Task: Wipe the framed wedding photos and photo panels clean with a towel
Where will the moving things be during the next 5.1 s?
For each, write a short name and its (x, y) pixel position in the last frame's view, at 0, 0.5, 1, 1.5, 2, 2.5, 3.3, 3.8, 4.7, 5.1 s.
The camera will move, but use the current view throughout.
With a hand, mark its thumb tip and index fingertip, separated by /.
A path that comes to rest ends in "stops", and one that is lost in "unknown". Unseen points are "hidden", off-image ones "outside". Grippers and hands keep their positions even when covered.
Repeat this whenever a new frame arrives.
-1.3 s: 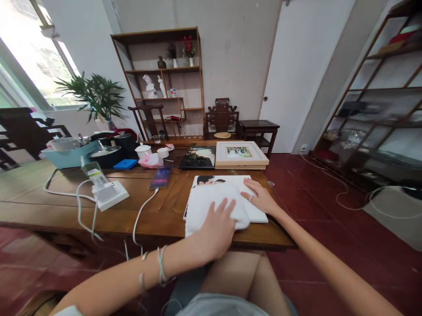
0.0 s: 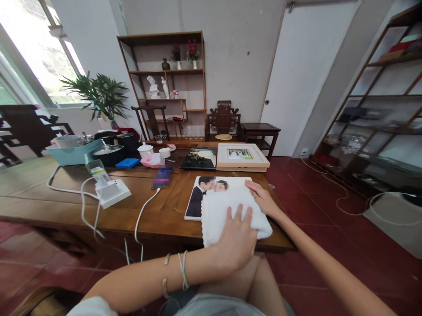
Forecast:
white towel: (235, 217) (232, 181) (220, 202) (212, 187) (210, 203) (205, 179) (206, 206) (206, 179) (205, 175) (205, 182)
left hand: (255, 240)/(253, 233) (248, 189)/(247, 184) (236, 222)/(236, 218) (229, 202)/(230, 198) (219, 225)/(222, 222) (214, 190)/(214, 186) (211, 228)/(218, 224) (214, 191)/(221, 187) (215, 182)/(213, 183) (214, 194)/(216, 193)
right hand: (250, 191)/(243, 184) (251, 189)/(251, 173) (249, 190)/(242, 185) stops

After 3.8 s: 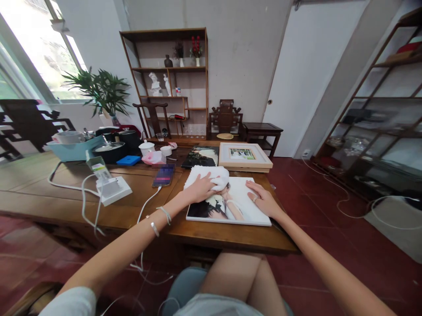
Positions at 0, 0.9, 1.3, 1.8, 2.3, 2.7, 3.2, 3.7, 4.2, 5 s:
white towel: (207, 179) (207, 175) (206, 181) (210, 218) (212, 176) (216, 200) (223, 184) (230, 209) (223, 183) (215, 192)
left hand: (216, 191)/(222, 187) (216, 182)/(214, 183) (215, 194)/(218, 193) (220, 243)/(226, 244) (226, 185)/(226, 185) (230, 221)/(232, 218) (238, 197)/(238, 192) (244, 228)/(243, 223) (243, 196)/(239, 191) (236, 206)/(232, 202)

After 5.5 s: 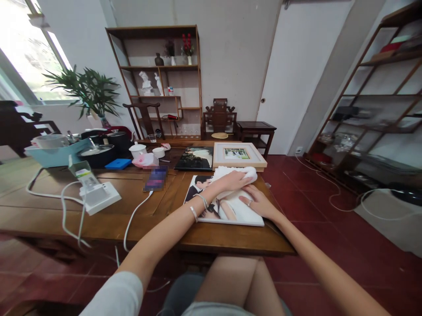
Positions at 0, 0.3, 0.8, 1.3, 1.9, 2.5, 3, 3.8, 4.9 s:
white towel: (234, 178) (214, 178) (226, 188) (202, 189) (201, 187) (194, 178) (204, 217) (197, 190) (208, 185)
left hand: (253, 179)/(247, 183) (231, 182)/(227, 184) (240, 202)/(239, 201) (219, 200)/(220, 199) (213, 199)/(216, 198) (208, 183)/(208, 183) (215, 244)/(218, 241) (211, 204)/(215, 201) (226, 197)/(226, 194)
right hand: (240, 197)/(236, 187) (240, 197)/(237, 185) (241, 199)/(245, 175) (242, 193)/(238, 185) stops

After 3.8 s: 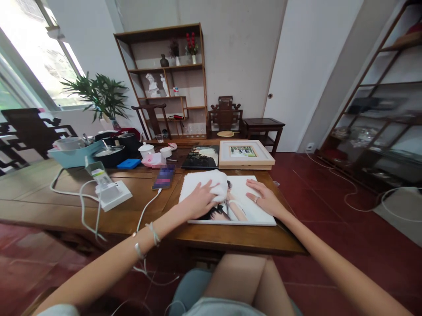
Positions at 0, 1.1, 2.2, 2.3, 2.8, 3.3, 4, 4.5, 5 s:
white towel: (204, 188) (214, 182) (224, 186) (226, 201) (227, 185) (248, 225) (237, 180) (238, 220) (227, 180)
left hand: (218, 202)/(221, 199) (233, 194)/(232, 191) (244, 199)/(239, 197) (246, 220)/(241, 216) (249, 199)/(245, 195) (272, 246)/(269, 237) (256, 188)/(253, 186) (260, 249)/(257, 240) (246, 189)/(245, 186)
right hand: (247, 193)/(244, 184) (247, 193)/(244, 184) (248, 193)/(244, 184) (249, 194)/(244, 184) (253, 187)/(244, 182) (253, 184)/(247, 181) (262, 180)/(259, 169) (250, 189)/(244, 184) (250, 192)/(244, 184)

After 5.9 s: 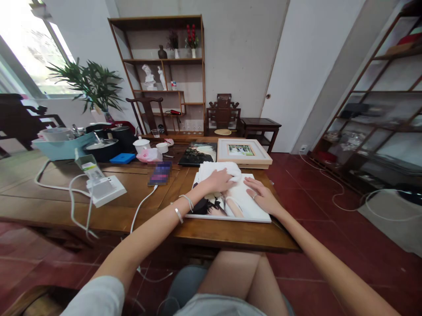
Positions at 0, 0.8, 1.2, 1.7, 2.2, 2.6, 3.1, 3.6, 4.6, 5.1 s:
white towel: (218, 175) (220, 206) (213, 175) (219, 225) (212, 174) (215, 208) (211, 179) (206, 186) (201, 173) (201, 216)
left hand: (236, 183)/(235, 181) (233, 228)/(236, 227) (226, 183)/(226, 183) (232, 260)/(231, 255) (226, 182)/(225, 182) (230, 233)/(229, 231) (224, 189)/(224, 190) (219, 200)/(219, 201) (211, 183)/(211, 184) (210, 243)/(211, 249)

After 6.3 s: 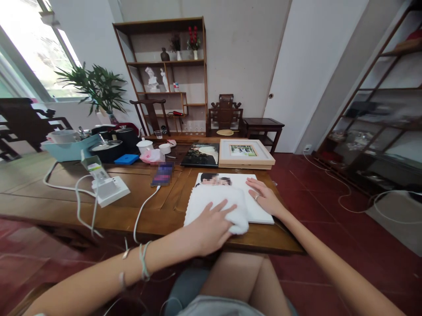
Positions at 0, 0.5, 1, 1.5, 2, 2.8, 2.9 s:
white towel: (217, 209) (218, 178) (227, 210) (227, 177) (230, 213) (242, 212) (243, 221)
left hand: (230, 233)/(233, 231) (233, 189)/(234, 185) (243, 237)/(242, 231) (246, 185)/(243, 183) (248, 237)/(247, 232) (260, 233)/(257, 226) (259, 243)/(257, 237)
right hand: (250, 191)/(244, 183) (250, 191)/(244, 183) (251, 192)/(244, 184) (250, 191)/(244, 184) (253, 193)/(244, 183) (256, 184)/(252, 174) (254, 186)/(250, 178)

